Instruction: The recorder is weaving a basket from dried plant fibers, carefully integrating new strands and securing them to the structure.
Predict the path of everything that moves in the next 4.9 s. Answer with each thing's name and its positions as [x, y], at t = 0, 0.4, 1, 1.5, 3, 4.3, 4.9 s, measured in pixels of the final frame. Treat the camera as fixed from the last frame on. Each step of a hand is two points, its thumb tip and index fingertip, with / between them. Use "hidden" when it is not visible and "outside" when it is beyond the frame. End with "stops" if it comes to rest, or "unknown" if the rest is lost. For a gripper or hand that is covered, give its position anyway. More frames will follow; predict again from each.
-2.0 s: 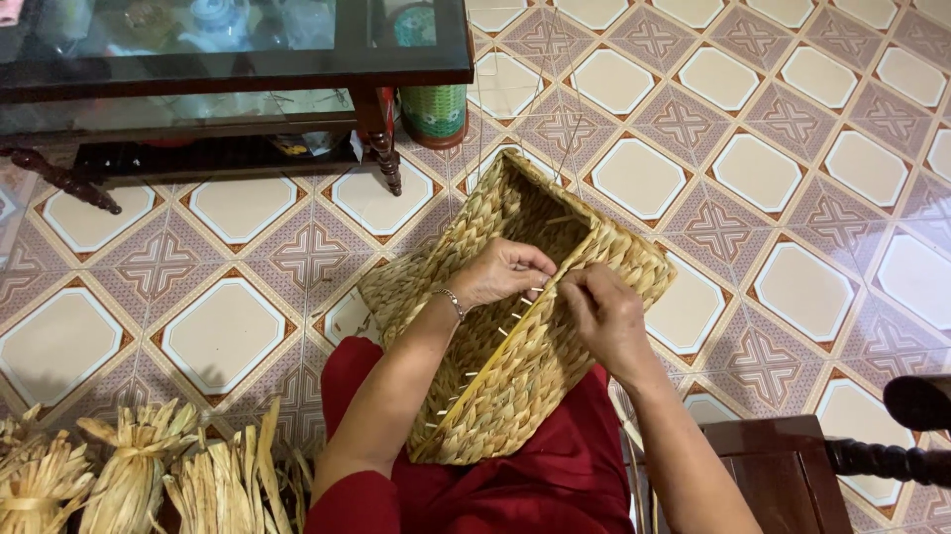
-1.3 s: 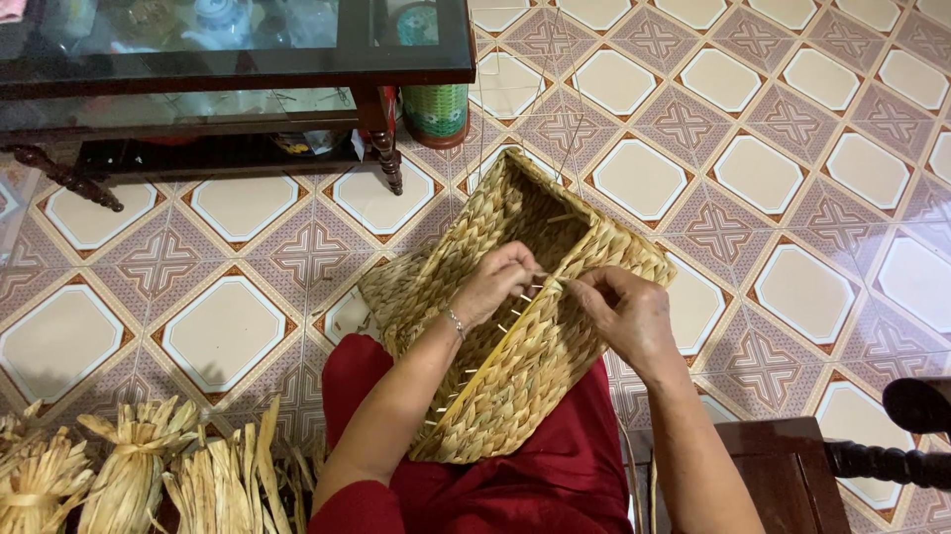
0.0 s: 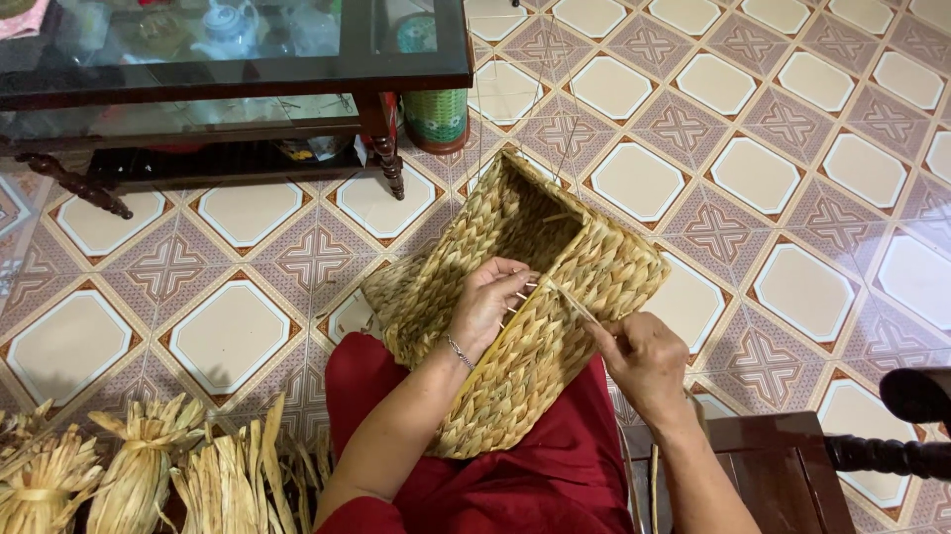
long dried fiber strand: [597, 325] [596, 358] [602, 371] [519, 374] [323, 248] [318, 299] [329, 299]
left hand: [524, 274]/[525, 269] [537, 292]/[542, 285] [549, 285]/[543, 279] [556, 312]/[543, 276] [232, 225]/[181, 235] [522, 277]/[529, 270] [540, 279]/[541, 271]
right hand: [592, 328]/[617, 343] [589, 361]/[613, 371] [595, 382]/[618, 394] [513, 402]/[524, 391] [551, 282]/[564, 279] [554, 282]/[565, 283] [559, 285]/[563, 288]

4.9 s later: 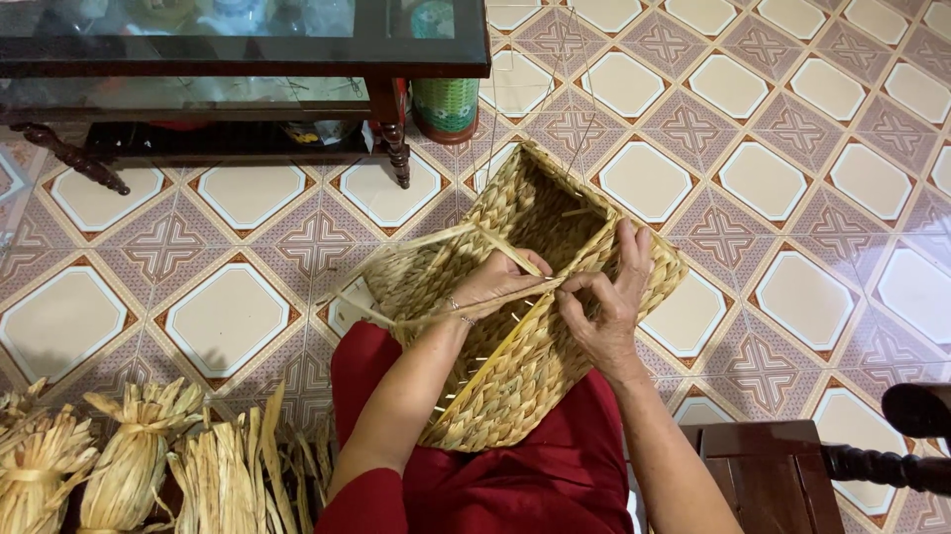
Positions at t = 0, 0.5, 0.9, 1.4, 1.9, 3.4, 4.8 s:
long dried fiber strand: [330, 291] [331, 293] [342, 261] [342, 286] [390, 254] hidden [609, 388]
left hand: [546, 279]/[547, 270] [536, 275]/[545, 266] [540, 275]/[543, 273] [536, 278]/[544, 281] [543, 289]/[553, 275] [550, 279]/[545, 281] [538, 304]/[540, 275]
right hand: [567, 286]/[572, 289] [563, 290]/[568, 288] [552, 291]/[565, 286] [553, 298]/[565, 294] [582, 337]/[587, 337] unknown

